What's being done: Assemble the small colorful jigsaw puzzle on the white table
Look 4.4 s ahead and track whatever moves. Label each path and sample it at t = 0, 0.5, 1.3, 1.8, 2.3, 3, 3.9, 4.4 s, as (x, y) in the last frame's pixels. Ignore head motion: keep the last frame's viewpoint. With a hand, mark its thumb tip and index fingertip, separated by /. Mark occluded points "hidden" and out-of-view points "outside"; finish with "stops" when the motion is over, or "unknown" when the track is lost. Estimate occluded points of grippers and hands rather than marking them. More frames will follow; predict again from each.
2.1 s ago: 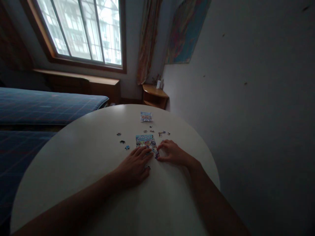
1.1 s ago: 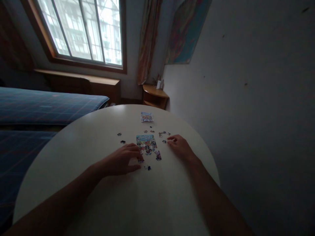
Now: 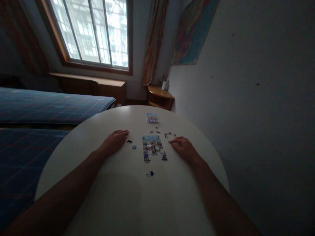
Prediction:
left hand: (126, 137)/(129, 132) (124, 139)/(126, 138) (124, 142)/(124, 140) (125, 144)/(127, 141) (125, 143)/(127, 142) (144, 132)/(147, 132) (154, 139)/(154, 139) (154, 137)/(156, 136)
right hand: (173, 144)/(170, 142) (173, 144)/(171, 142) (166, 138)/(164, 138) (151, 132)/(153, 130) (149, 132)/(150, 130) (150, 133)/(148, 133) (155, 133)/(154, 128) (156, 134)/(157, 128)

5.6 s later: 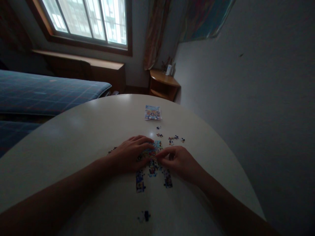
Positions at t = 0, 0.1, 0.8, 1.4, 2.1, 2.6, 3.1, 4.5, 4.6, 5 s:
large assembled jigsaw section: (151, 158) (151, 158) (151, 158) (151, 158) (151, 158) (151, 158) (151, 158) (151, 158) (151, 158) (146, 145)
blue jigsaw piece: (125, 161) (125, 161) (125, 161) (125, 161) (125, 161) (125, 161) (125, 161) (155, 164) (155, 164) (152, 156)
left hand: (149, 159)/(156, 150) (149, 159)/(156, 151) (149, 159)/(156, 151) (148, 160)/(156, 151) (149, 159)/(156, 151) (140, 129)/(146, 133) (142, 126)/(143, 133) (149, 176)/(151, 180) (149, 174)/(151, 177) (147, 163)/(152, 165)
right hand: (159, 161)/(154, 160) (159, 160)/(155, 159) (161, 161)/(159, 160) (160, 166)/(155, 165) (162, 170)/(156, 165) (159, 165)/(157, 166) (159, 165)/(159, 166) (159, 174)/(153, 165) (157, 174)/(152, 165) (154, 161)/(148, 157)

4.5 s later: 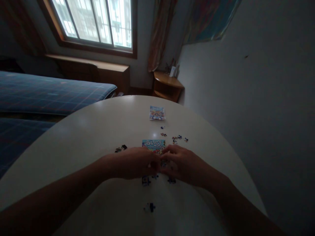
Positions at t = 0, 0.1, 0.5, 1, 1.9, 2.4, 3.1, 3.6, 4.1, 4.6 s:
blue jigsaw piece: (159, 161) (160, 161) (157, 154) (154, 155) (156, 153) hidden hidden hidden hidden hidden
orange patterned jigsaw piece: (163, 134) (163, 134) (163, 134) (163, 134) (163, 134) (166, 137) (167, 149) (160, 154) (144, 152) (145, 153)
left hand: (154, 171)/(155, 175) (153, 170)/(155, 173) (151, 160)/(156, 162) (148, 153)/(157, 145) (150, 156)/(157, 146) (152, 157)/(157, 147) (152, 158)/(157, 147) (147, 149)/(157, 147) (144, 143)/(155, 144) (144, 144)/(155, 144)
right hand: (163, 171)/(158, 162) (161, 171)/(156, 162) (159, 159)/(153, 155) (154, 166)/(154, 165) (159, 160)/(156, 160) (168, 142)/(165, 141) (170, 151)/(169, 149) (160, 153)/(160, 154) (146, 154)/(145, 153) (146, 154)/(144, 154)

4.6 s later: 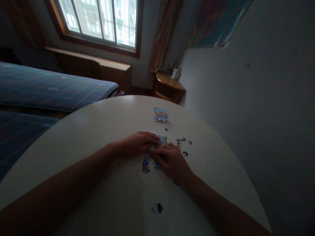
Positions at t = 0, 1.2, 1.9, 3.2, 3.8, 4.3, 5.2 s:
small joined jigsaw section: hidden hidden (177, 176) (172, 167) stops
dark jigsaw piece: hidden hidden hidden hidden (133, 147) (132, 147) (165, 179)
left hand: (150, 145)/(160, 145) (151, 149)/(161, 145) (155, 157)/(161, 145) (154, 139)/(160, 139) (137, 140)/(135, 140) (131, 147)/(130, 146) (163, 180)/(164, 181)
right hand: (152, 155)/(150, 155) (158, 168)/(152, 157) (180, 180)/(178, 168) (172, 170)/(172, 166) (165, 203)/(166, 192) (164, 204)/(165, 192) (191, 138)/(186, 136)

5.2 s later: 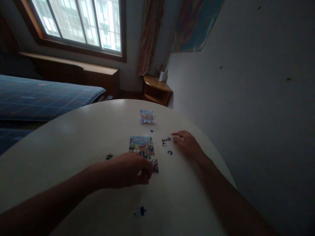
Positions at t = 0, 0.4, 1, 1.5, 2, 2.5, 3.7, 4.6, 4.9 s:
large assembled jigsaw section: (141, 148) (141, 148) (143, 151) (146, 156) (144, 153) stops
dark multicolored jigsaw piece: (109, 157) (109, 157) hidden hidden hidden hidden hidden (115, 154) (116, 159)
multicolored jigsaw piece: (164, 140) (165, 140) (166, 141) (146, 152) (143, 152) (144, 153) hidden hidden hidden
left hand: (145, 181)/(146, 183) (145, 185)/(143, 181) (137, 151)/(146, 144) (135, 153)/(148, 143) (136, 152)/(148, 146) (141, 152)/(148, 146) (134, 142)/(141, 139) (116, 158)/(118, 153) (112, 160)/(115, 158)
right hand: (175, 137)/(171, 135) (165, 141)/(164, 140) (168, 143)/(166, 141) (146, 153)/(145, 152) (144, 152)/(141, 153) (150, 156)/(142, 154) (178, 141)/(176, 139) (177, 143)/(177, 144) (177, 142)/(177, 143)

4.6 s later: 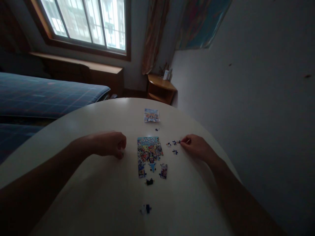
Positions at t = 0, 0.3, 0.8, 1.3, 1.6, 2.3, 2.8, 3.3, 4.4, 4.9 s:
small joined jigsaw section: (163, 171) (163, 171) (165, 170) (165, 171) (165, 165) stops
dark multicolored jigsaw piece: (121, 152) (122, 157) (147, 151) (161, 152) (162, 156) stops
left hand: (122, 156)/(123, 151) (118, 158)/(121, 156) (147, 152)/(147, 153) (160, 155)/(160, 151) (171, 183)/(169, 182) (179, 203)/(175, 184) stops
right hand: (183, 143)/(182, 144) (183, 142)/(182, 143) (164, 177)/(164, 165) (163, 157)/(160, 150) (164, 157)/(160, 158) (166, 154)/(161, 154) (163, 157)/(159, 156) (162, 158)/(158, 157) (162, 160)/(159, 158) (163, 157)/(161, 157)

